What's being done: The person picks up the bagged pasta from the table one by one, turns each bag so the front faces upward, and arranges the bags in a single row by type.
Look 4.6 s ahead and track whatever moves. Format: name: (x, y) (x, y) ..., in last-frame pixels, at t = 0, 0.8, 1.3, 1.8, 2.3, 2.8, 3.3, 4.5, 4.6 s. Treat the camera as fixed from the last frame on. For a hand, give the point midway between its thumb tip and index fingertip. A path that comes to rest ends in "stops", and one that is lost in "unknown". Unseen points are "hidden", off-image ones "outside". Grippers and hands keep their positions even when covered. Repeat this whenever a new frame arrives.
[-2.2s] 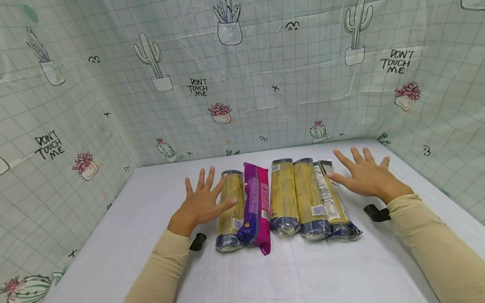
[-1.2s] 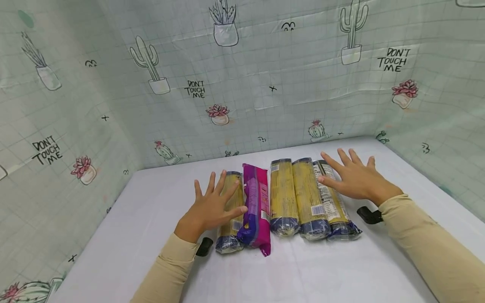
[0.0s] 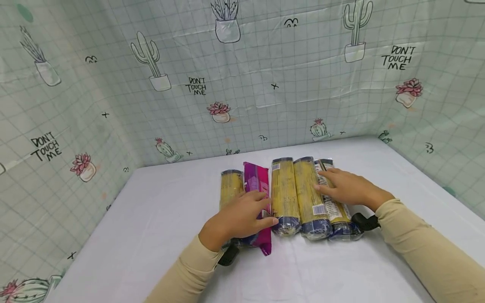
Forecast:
left hand: (275, 211) (299, 219) (309, 221) (329, 224) (328, 225) (335, 225) (337, 222) (345, 216) (345, 214)
right hand: (316, 178) (315, 180) (314, 174) (320, 174) (321, 175) (322, 175) (322, 177) (330, 172) (331, 172)

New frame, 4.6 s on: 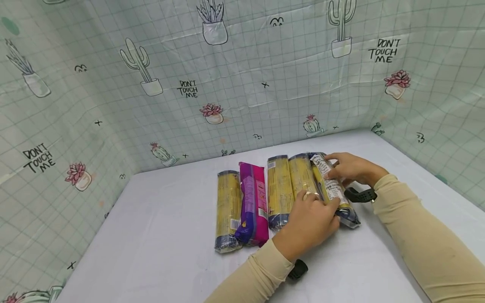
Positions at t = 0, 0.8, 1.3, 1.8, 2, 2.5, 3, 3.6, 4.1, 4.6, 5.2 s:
blue and yellow Ankara spaghetti bag: (332, 189) (324, 170) (315, 163) (318, 165) (320, 163) (319, 163) (322, 167) (327, 170) (331, 172) stops
left hand: (338, 207) (330, 185) (320, 181) (323, 187) (325, 185) (326, 183) (320, 183) (329, 186) (339, 183) (337, 182) (334, 181)
right hand: (324, 167) (323, 150) (318, 146) (314, 150) (317, 149) (317, 147) (317, 151) (322, 155) (328, 158) stops

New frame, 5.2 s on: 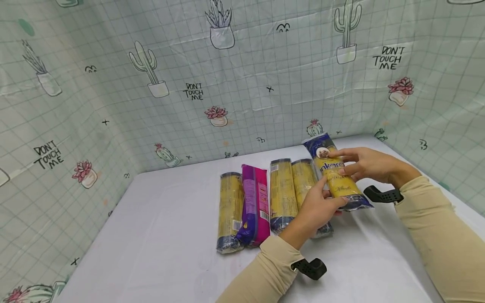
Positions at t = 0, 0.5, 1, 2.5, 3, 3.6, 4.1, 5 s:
blue and yellow Ankara spaghetti bag: (336, 173) (342, 175) (347, 179) stops
La Sicilia spaghetti bag with navy ends: (305, 181) (305, 181) (305, 181) (305, 181) (310, 194) (308, 192) (306, 189) (308, 185)
left hand: (337, 185) (345, 189) (355, 203) (320, 216) (324, 219) (328, 217) (324, 223) (313, 213)
right hand: (333, 164) (339, 164) (343, 171) (340, 168) (336, 167) (332, 166) (328, 167) (324, 169)

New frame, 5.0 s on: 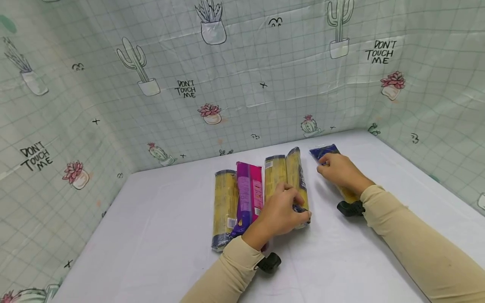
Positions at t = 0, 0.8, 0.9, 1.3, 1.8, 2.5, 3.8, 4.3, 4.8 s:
La Sicilia spaghetti bag with navy ends: (297, 184) (294, 182) (294, 182) (294, 181) (295, 179) (295, 176) (298, 176) (300, 177) (302, 174)
left hand: (307, 209) (303, 203) (302, 201) (300, 196) (299, 197) (293, 194) (292, 187) stops
right hand: (318, 165) (299, 168) (297, 171) (294, 174) (294, 175) (301, 164) (309, 157) (309, 155) (312, 152)

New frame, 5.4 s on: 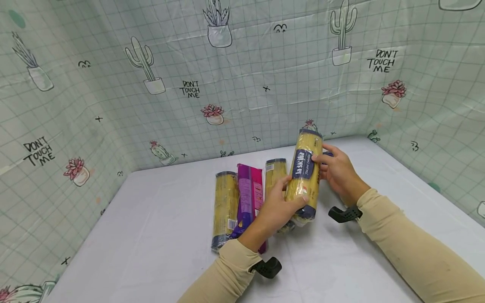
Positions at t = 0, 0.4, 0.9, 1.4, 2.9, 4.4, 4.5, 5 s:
La Sicilia spaghetti bag with navy ends: (305, 174) (307, 175) (310, 174) (314, 175) (317, 163) (320, 169) stops
left hand: (300, 184) (303, 185) (306, 186) (311, 187) (315, 172) (313, 178) (316, 179) (323, 183)
right hand: (318, 149) (320, 146) (322, 143) (325, 141) (324, 142) (325, 151) (324, 151) (328, 155)

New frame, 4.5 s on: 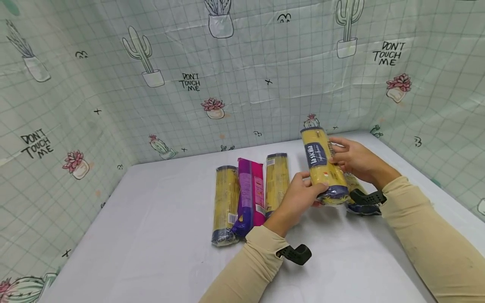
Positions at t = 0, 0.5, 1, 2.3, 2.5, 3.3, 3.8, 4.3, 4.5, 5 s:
La Sicilia spaghetti bag with navy ends: (324, 166) (326, 167) (325, 169) (324, 179) (325, 180) (324, 183) (322, 185) stops
left hand: (320, 176) (327, 180) (324, 180) (329, 193) (329, 195) (333, 199) (325, 198) (309, 199) (303, 199) (289, 204)
right hand: (328, 147) (331, 151) (329, 153) (330, 170) (329, 169) (327, 163) (325, 158) (311, 163) (305, 161) (292, 163)

